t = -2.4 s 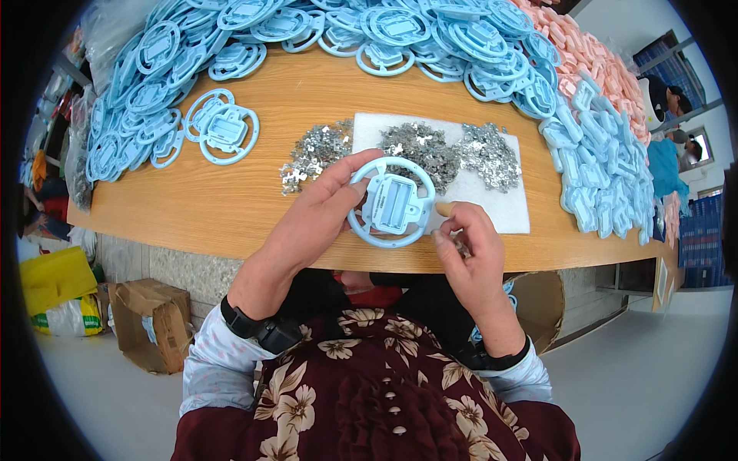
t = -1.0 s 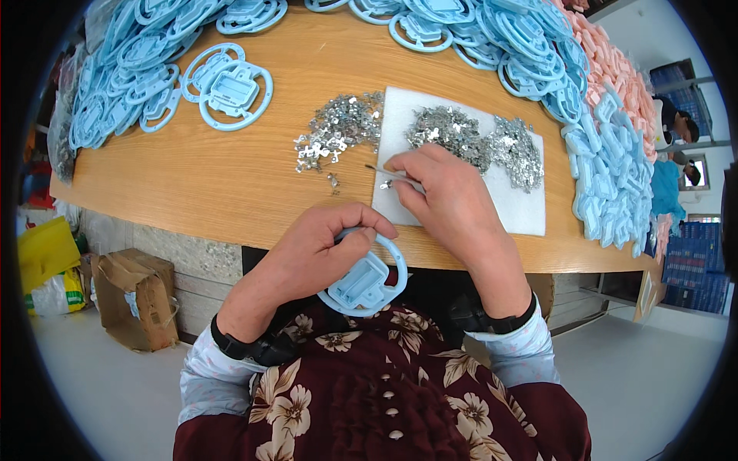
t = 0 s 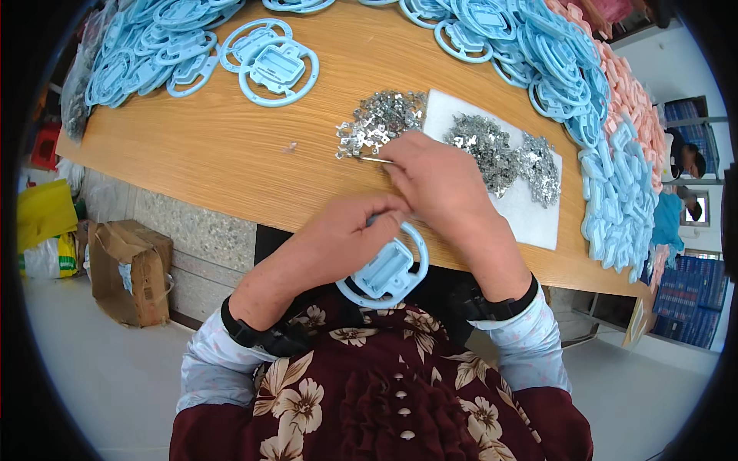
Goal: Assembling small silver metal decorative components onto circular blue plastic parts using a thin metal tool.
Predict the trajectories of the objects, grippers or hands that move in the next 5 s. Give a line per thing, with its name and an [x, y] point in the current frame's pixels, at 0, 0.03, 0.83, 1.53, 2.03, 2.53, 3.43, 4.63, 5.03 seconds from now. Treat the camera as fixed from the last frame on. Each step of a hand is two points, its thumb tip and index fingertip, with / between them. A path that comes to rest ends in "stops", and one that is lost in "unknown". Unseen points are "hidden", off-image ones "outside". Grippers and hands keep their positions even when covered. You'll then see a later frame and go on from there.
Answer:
blue plastic steering wheel part: [383, 265] [381, 261] [375, 235] [394, 216] stops
thin metal screwdriver: [378, 160] [383, 158] [438, 165] [444, 185] [436, 191] [420, 193] hidden hidden hidden
left hand: [393, 220]/[403, 222] [391, 214]/[400, 215] [402, 195]/[396, 191] [399, 162]/[400, 167] [393, 166]/[401, 169] [397, 187]/[404, 173] [390, 177]/[401, 172] [387, 171]/[400, 169] [386, 170]/[399, 168]
right hand: [396, 171]/[392, 162] [401, 168]/[397, 159] [431, 184]/[441, 184] [428, 195]/[428, 191] [424, 201]/[432, 196] [423, 205]/[433, 197] [433, 229]/[419, 200] [439, 226]/[422, 195] [441, 226]/[430, 197]

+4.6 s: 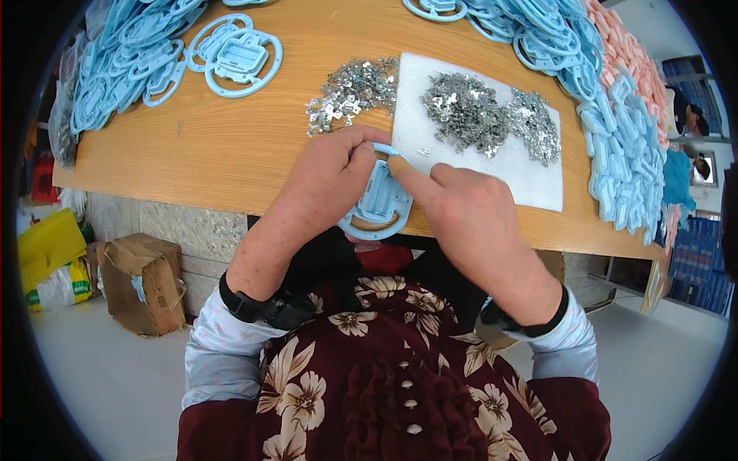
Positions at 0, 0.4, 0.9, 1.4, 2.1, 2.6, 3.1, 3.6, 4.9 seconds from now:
blue plastic steering wheel part: [377, 191] [378, 192] [417, 206] [386, 180] [409, 187] [378, 212] [396, 202] [412, 191] [413, 200]
thin metal screwdriver: hidden hidden [458, 157] [426, 187] [446, 227] [447, 164] [445, 154] [482, 148] [433, 167]
small silver metal piece: [423, 151] [423, 151] [423, 151] [423, 151] [423, 151] [423, 151] [420, 170] [449, 170] hidden
left hand: [368, 148]/[383, 145] [367, 148]/[383, 144] [398, 176]/[417, 152] [402, 169]/[417, 137] [397, 165]/[406, 137] [382, 185]/[387, 165] [409, 177]/[404, 171] [412, 157]/[420, 149] [414, 166]/[416, 155]
right hand: [429, 200]/[406, 168] [431, 200]/[415, 170] [454, 174]/[434, 166] [442, 192]/[431, 161] [414, 253]/[429, 207] [441, 173]/[439, 158] [429, 179]/[435, 174] [459, 168]/[460, 177] [435, 184]/[443, 179]

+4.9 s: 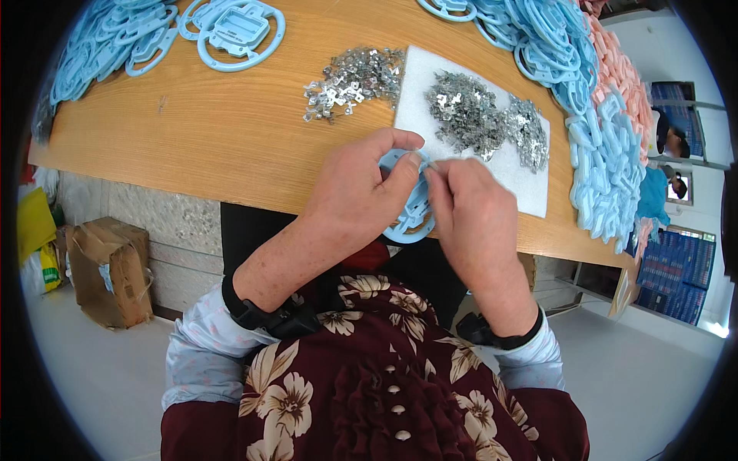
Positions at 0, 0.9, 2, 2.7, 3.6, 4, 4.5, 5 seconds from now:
blue plastic steering wheel part: [407, 197] [410, 191] [437, 220] [405, 201] [404, 211] [411, 206] [410, 203] [406, 202]
thin metal screwdriver: [431, 165] hidden [479, 177] [473, 173] [479, 164] [518, 159] [515, 166] [519, 175]
left hand: [412, 162]/[412, 151] [412, 158]/[404, 136] [431, 190]/[447, 152] [420, 172]/[448, 199] [402, 188]/[411, 159] [406, 168]/[418, 152] [402, 159]/[416, 153] [399, 158]/[414, 152]
right hand: [432, 182]/[440, 177] [454, 212]/[443, 171] [485, 196]/[462, 200] [445, 184]/[442, 178] [479, 178]/[483, 172] [518, 166]/[519, 151] [509, 169]/[510, 160] [507, 176]/[514, 168]

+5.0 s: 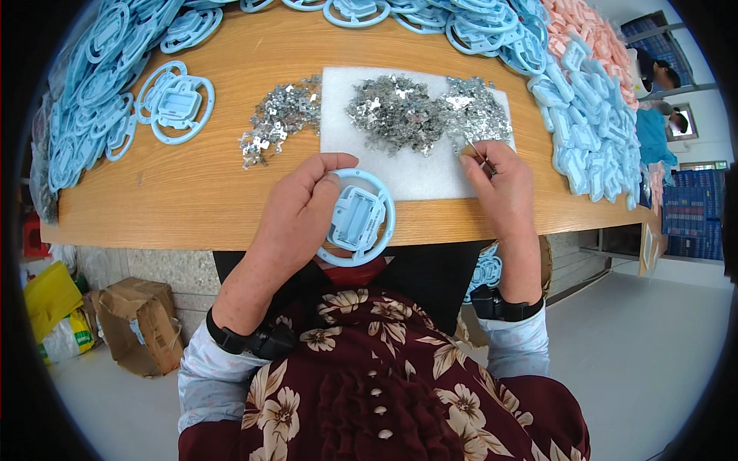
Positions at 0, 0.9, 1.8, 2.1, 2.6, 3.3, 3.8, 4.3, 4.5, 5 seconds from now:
blue plastic steering wheel part: [353, 218] [385, 231] [371, 229] [368, 229] [364, 209] [365, 210] [363, 211] [369, 209] [377, 221] [370, 223]
thin metal screwdriver: [480, 158] [421, 197] [447, 189] [431, 172] [402, 183] [410, 196] [403, 195] [432, 183] [446, 169] [447, 174]
small silver metal piece: [443, 153] [410, 171] [399, 182] [404, 187] hidden hidden hidden hidden hidden hidden
left hand: [334, 179]/[352, 168] [400, 183]/[404, 179] [386, 193]/[385, 198] [388, 195]/[384, 199] [359, 165]/[367, 168] [360, 169]/[367, 168] [361, 170]/[370, 168] [356, 166]/[370, 155] [358, 204]/[380, 157] [360, 197]/[380, 169]
right hand: [467, 162]/[473, 153] [421, 194]/[424, 182] [420, 194]/[423, 184] [416, 192]/[419, 186] [392, 190]/[397, 184] [404, 202]/[399, 188] [392, 199]/[398, 190] [405, 187]/[403, 174] [411, 186]/[394, 184] [406, 182]/[391, 178]

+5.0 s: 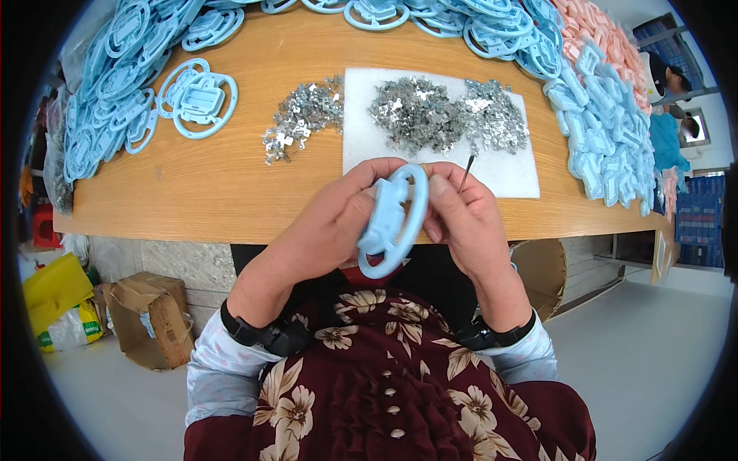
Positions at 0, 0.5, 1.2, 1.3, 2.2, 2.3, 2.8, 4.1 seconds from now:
blue plastic steering wheel part: [391, 220] [363, 219] [454, 185] [457, 183] [438, 181] [439, 182] [446, 174] [448, 157]
thin metal screwdriver: [466, 174] [440, 171] hidden hidden hidden hidden hidden hidden
left hand: [382, 194]/[401, 168] [372, 195]/[405, 208] [260, 189]/[267, 179] [219, 176]/[217, 165] [154, 174]/[143, 166] [153, 166]/[147, 160] [201, 155]/[200, 158] [207, 144]/[207, 129]
right hand: [427, 181]/[412, 177] [398, 213]/[397, 197] [481, 174]/[476, 172] [480, 171]/[476, 167] [469, 166]/[469, 166] [468, 168]/[468, 168] [472, 161]/[475, 158] [480, 141]/[474, 150]

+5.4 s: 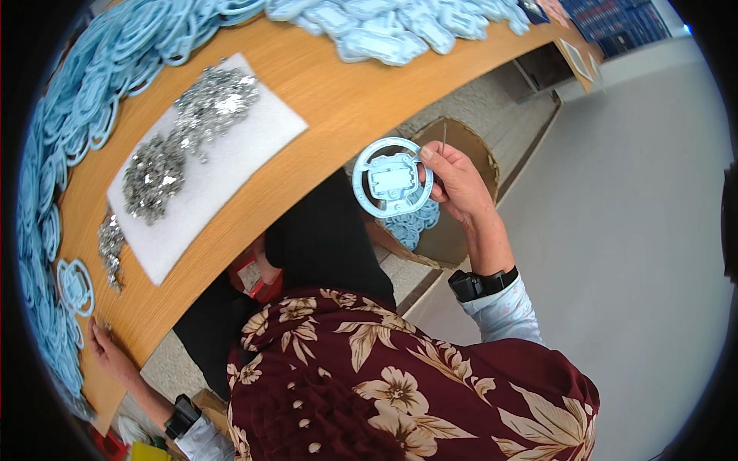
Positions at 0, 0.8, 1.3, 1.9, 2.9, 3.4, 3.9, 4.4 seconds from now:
blue plastic steering wheel part: [89, 97] [89, 97] [87, 103] [153, 325] [161, 291] [157, 290] [149, 279] [158, 306]
thin metal screwdriver: [445, 134] [188, 88] [98, 129] [173, 273] [214, 149] [151, 227] [171, 192] [241, 143]
small silver metal piece: hidden hidden hidden hidden [201, 171] [170, 267] [176, 231] [228, 151]
left hand: [95, 329]/[90, 318] [105, 327]/[104, 320] [108, 331]/[108, 326] [155, 313]/[150, 283] [138, 274]/[147, 258] [136, 269]/[146, 251] [128, 265]/[139, 247] [133, 281]/[143, 265]
right hand: [425, 149]/[422, 168] [186, 101]/[184, 90] [105, 109]/[99, 108] [169, 296]/[172, 291] [201, 170]/[206, 167] [160, 260]/[167, 258] [171, 224]/[178, 224] [241, 151]/[237, 143]

